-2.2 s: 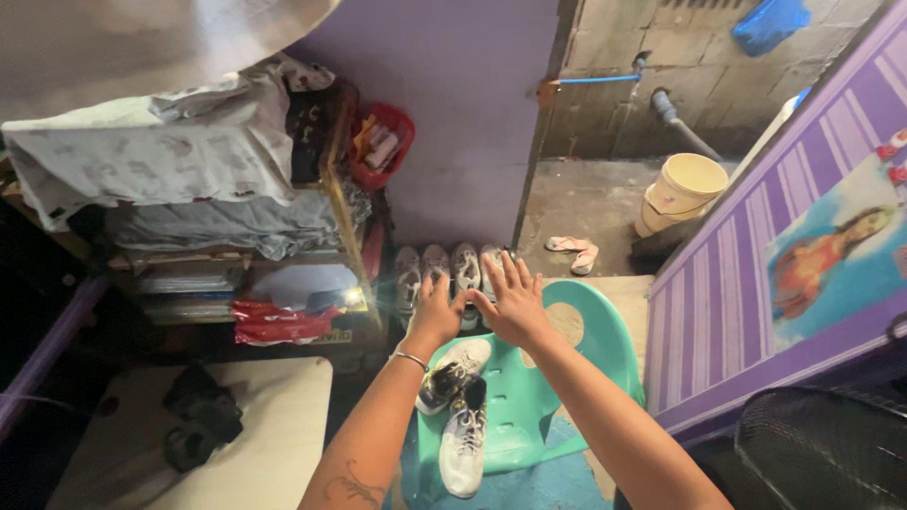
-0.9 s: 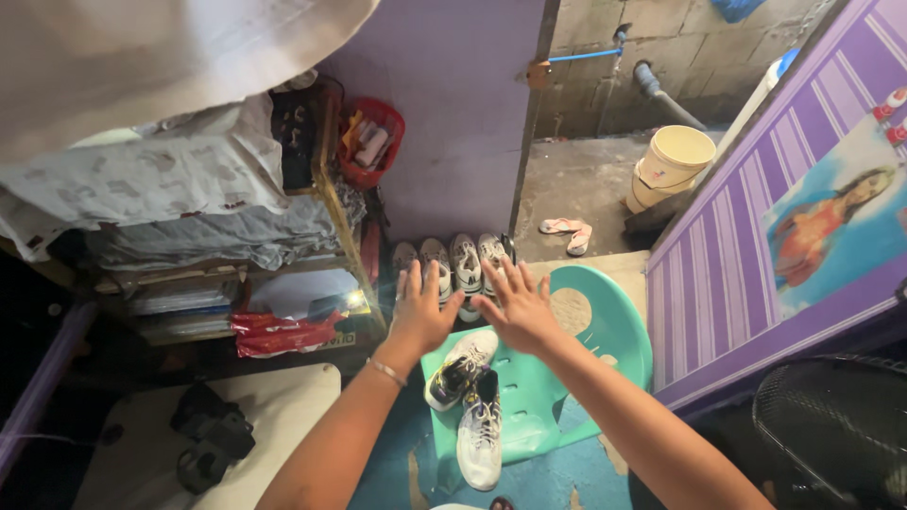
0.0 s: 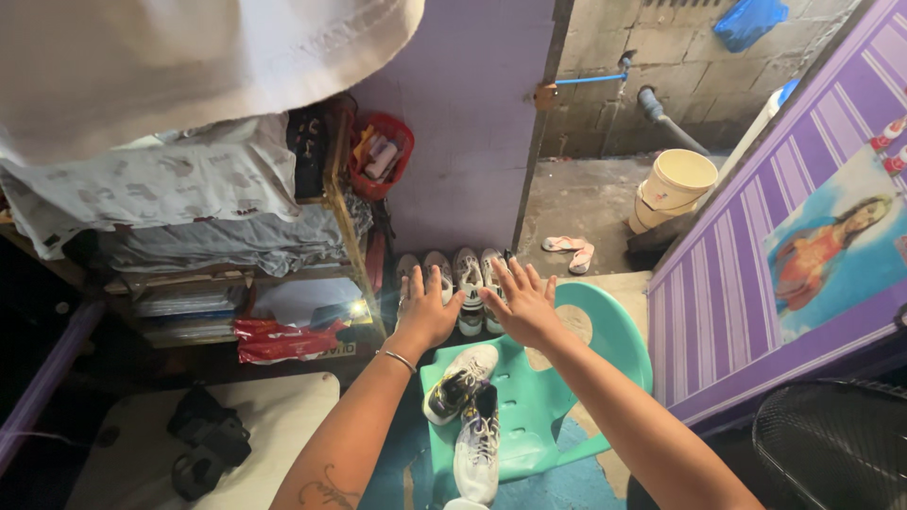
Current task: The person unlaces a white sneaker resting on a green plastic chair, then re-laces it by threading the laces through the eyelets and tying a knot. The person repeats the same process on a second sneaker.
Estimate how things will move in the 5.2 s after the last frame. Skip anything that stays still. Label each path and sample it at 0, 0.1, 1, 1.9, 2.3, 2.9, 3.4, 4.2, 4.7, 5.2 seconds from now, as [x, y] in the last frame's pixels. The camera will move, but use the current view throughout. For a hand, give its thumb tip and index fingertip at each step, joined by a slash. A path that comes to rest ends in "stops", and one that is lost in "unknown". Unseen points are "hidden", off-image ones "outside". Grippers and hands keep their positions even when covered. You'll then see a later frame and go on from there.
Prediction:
left hand: [462, 295]/[432, 266] [464, 294]/[433, 265] [473, 298]/[442, 270] [488, 295]/[463, 271] [498, 297]/[483, 271] [499, 299]/[482, 274] [493, 339]/[480, 314] [500, 367]/[491, 341] [501, 379]/[493, 353] [490, 392]/[488, 370]
right hand: [483, 294]/[496, 261] [483, 293]/[495, 260] [487, 293]/[499, 260] [494, 290]/[506, 258] [508, 286]/[522, 254] [504, 290]/[514, 260] [499, 325]/[507, 300] [503, 362]/[510, 336] [500, 376]/[508, 350] [491, 384]/[499, 358]

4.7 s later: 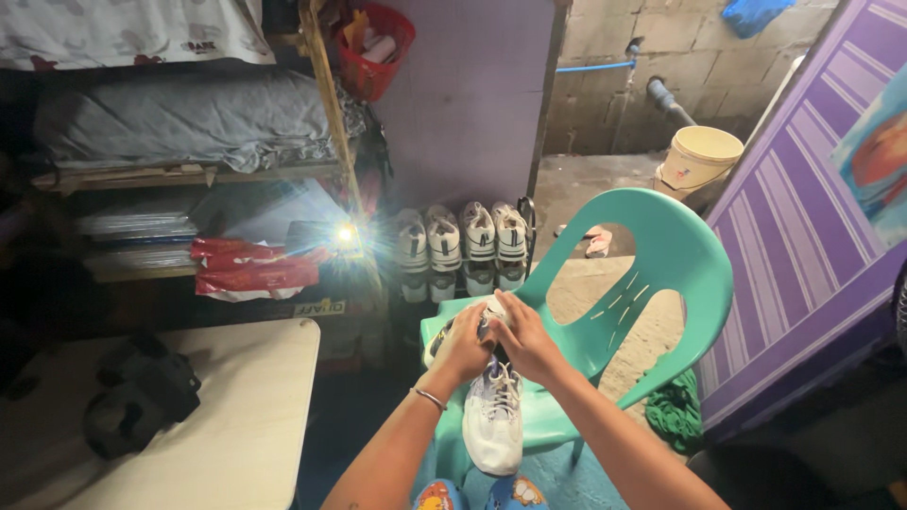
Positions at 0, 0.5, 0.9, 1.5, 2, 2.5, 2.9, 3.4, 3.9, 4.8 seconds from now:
white sneaker with black collar: [493, 405] [474, 412] [460, 428] [464, 423] [471, 445] [480, 432] [474, 466] [466, 508] [454, 456] [453, 471]
white shoelace: [500, 392] [500, 392] [500, 392] [500, 392] [500, 392] [500, 392] [500, 392] [500, 392] [444, 449] [468, 443]
left hand: [495, 332]/[482, 302] [482, 351]/[478, 327] [456, 383]/[456, 381] [461, 379]/[458, 367] [471, 415]/[458, 403] [482, 423]/[479, 386] [475, 436]/[464, 426] [461, 459]/[448, 446] [433, 434]/[444, 432] [448, 455]/[452, 436]
right hand: [495, 322]/[501, 293] [484, 335]/[491, 306] [475, 357]/[479, 327] [478, 361]/[483, 332] [477, 383]/[483, 353] [480, 432]/[478, 395] [487, 426]/[483, 413] [474, 441]/[474, 427] [467, 460]/[449, 438] [498, 397]/[500, 390]

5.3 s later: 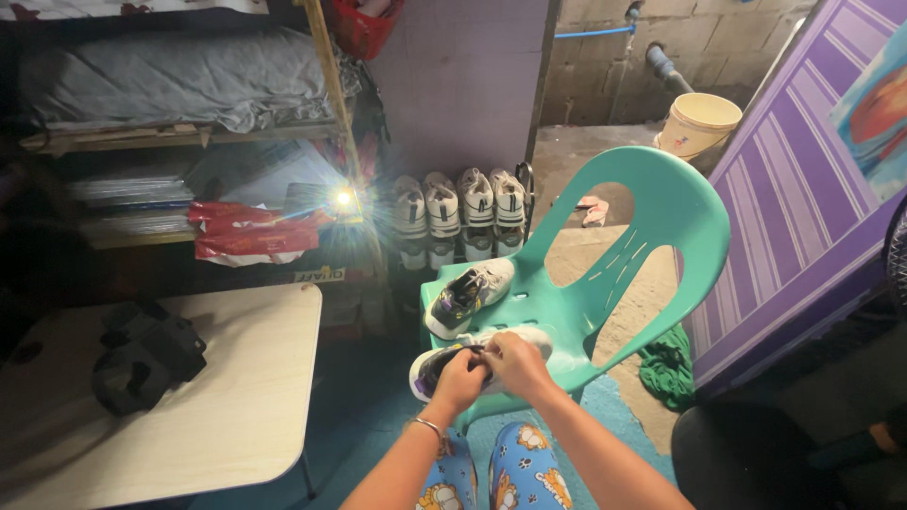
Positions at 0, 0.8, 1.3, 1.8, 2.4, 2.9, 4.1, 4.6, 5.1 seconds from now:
white sneaker with black collar: [483, 361] [486, 370] [489, 376] stops
white shoelace: [485, 350] [485, 358] [488, 378] [496, 369] [487, 388] [495, 366] [492, 381] [503, 376] [489, 380]
left hand: [485, 366]/[481, 363] [471, 357]/[469, 348] [471, 358]/[473, 353] [468, 358]/[468, 347] [472, 355]/[470, 356] [469, 353]/[469, 352] [479, 353]/[479, 355] stops
right hand: [483, 354]/[490, 348] [480, 374]/[491, 367] [481, 379]/[493, 373] [515, 414]/[518, 400] [477, 366]/[484, 360] [483, 394]/[489, 385] [482, 368]/[493, 365] [511, 377]/[515, 368] [495, 372]/[482, 370]

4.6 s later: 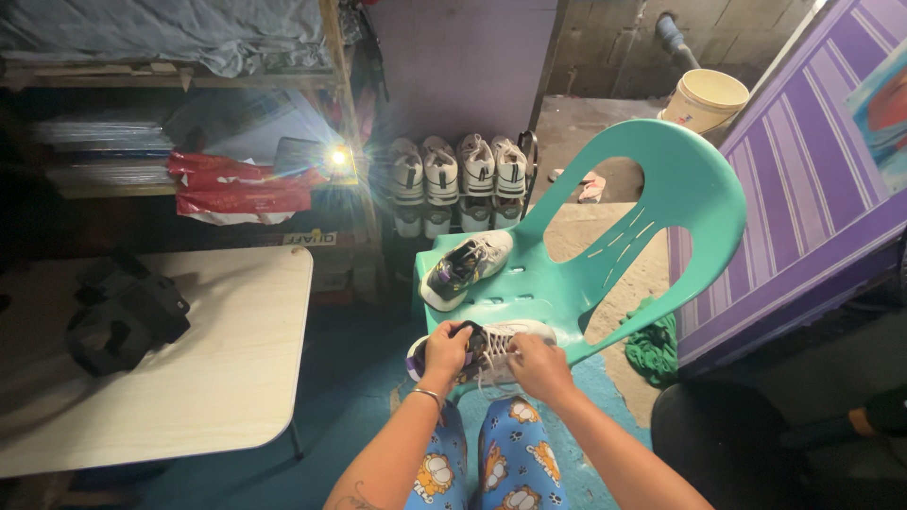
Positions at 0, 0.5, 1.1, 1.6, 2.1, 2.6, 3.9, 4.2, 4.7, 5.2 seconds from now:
right hand: [506, 353]/[510, 344] [490, 347]/[477, 344] [491, 359]/[489, 354] [492, 327]/[494, 318] [521, 305]/[519, 318] [494, 364]/[480, 344] [488, 338]/[491, 331] [484, 354]/[486, 357] [484, 359]/[483, 360] [477, 343]/[490, 341]

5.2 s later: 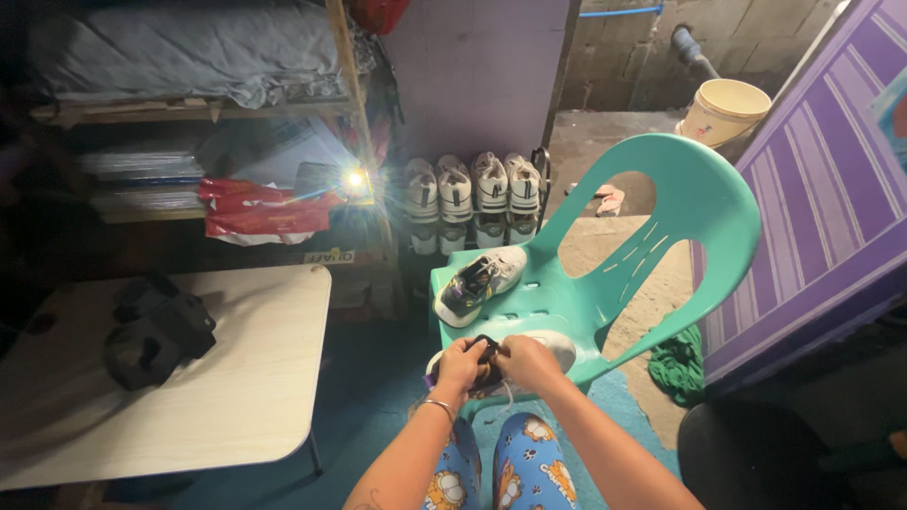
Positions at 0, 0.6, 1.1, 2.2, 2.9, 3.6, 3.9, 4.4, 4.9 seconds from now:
white sneaker with black collar: [500, 361] [502, 361] [500, 362] [500, 365] [499, 369] [499, 377] stops
white shoelace: [505, 371] [522, 360] [508, 378] [509, 363] [507, 360] [509, 370] [503, 383] [521, 368] [519, 371]
left hand: [483, 340]/[484, 341] [477, 337]/[478, 338] [480, 338]/[480, 340] [481, 340]/[480, 341] [485, 350]/[477, 310] [484, 359]/[489, 333] [491, 359]/[484, 333] stops
right hand: [491, 357]/[504, 355] [591, 378]/[595, 372] [510, 372]/[505, 365] [518, 371]/[510, 359] [516, 354]/[517, 342] [517, 353]/[518, 348] [510, 375]/[505, 367] [545, 339]/[541, 324] [527, 351]/[527, 343]

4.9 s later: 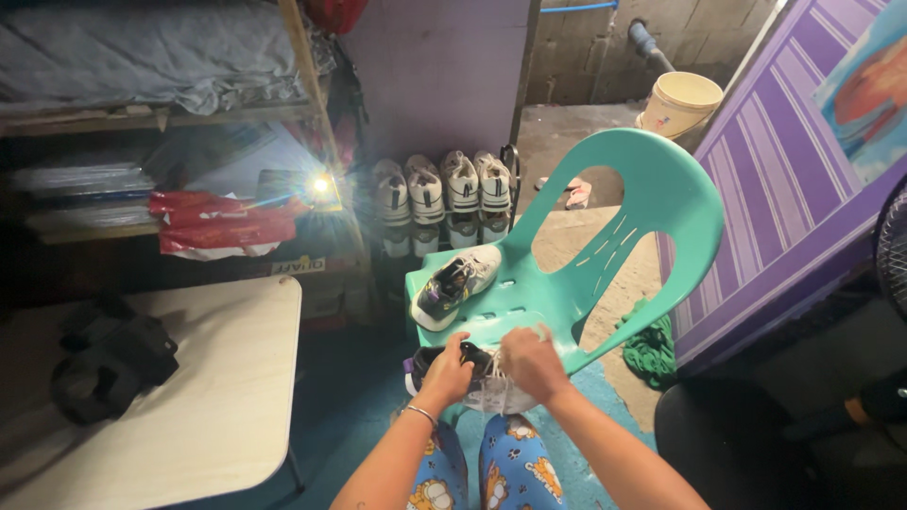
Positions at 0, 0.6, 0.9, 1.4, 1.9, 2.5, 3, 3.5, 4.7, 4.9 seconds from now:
right hand: [506, 351]/[505, 343] [505, 363]/[499, 355] [528, 335]/[529, 321] [507, 375]/[512, 373] [562, 295]/[565, 273] [495, 358]/[501, 354] [508, 345]/[506, 347] [508, 357]/[502, 356] [500, 369]/[491, 359] [519, 341]/[522, 338]

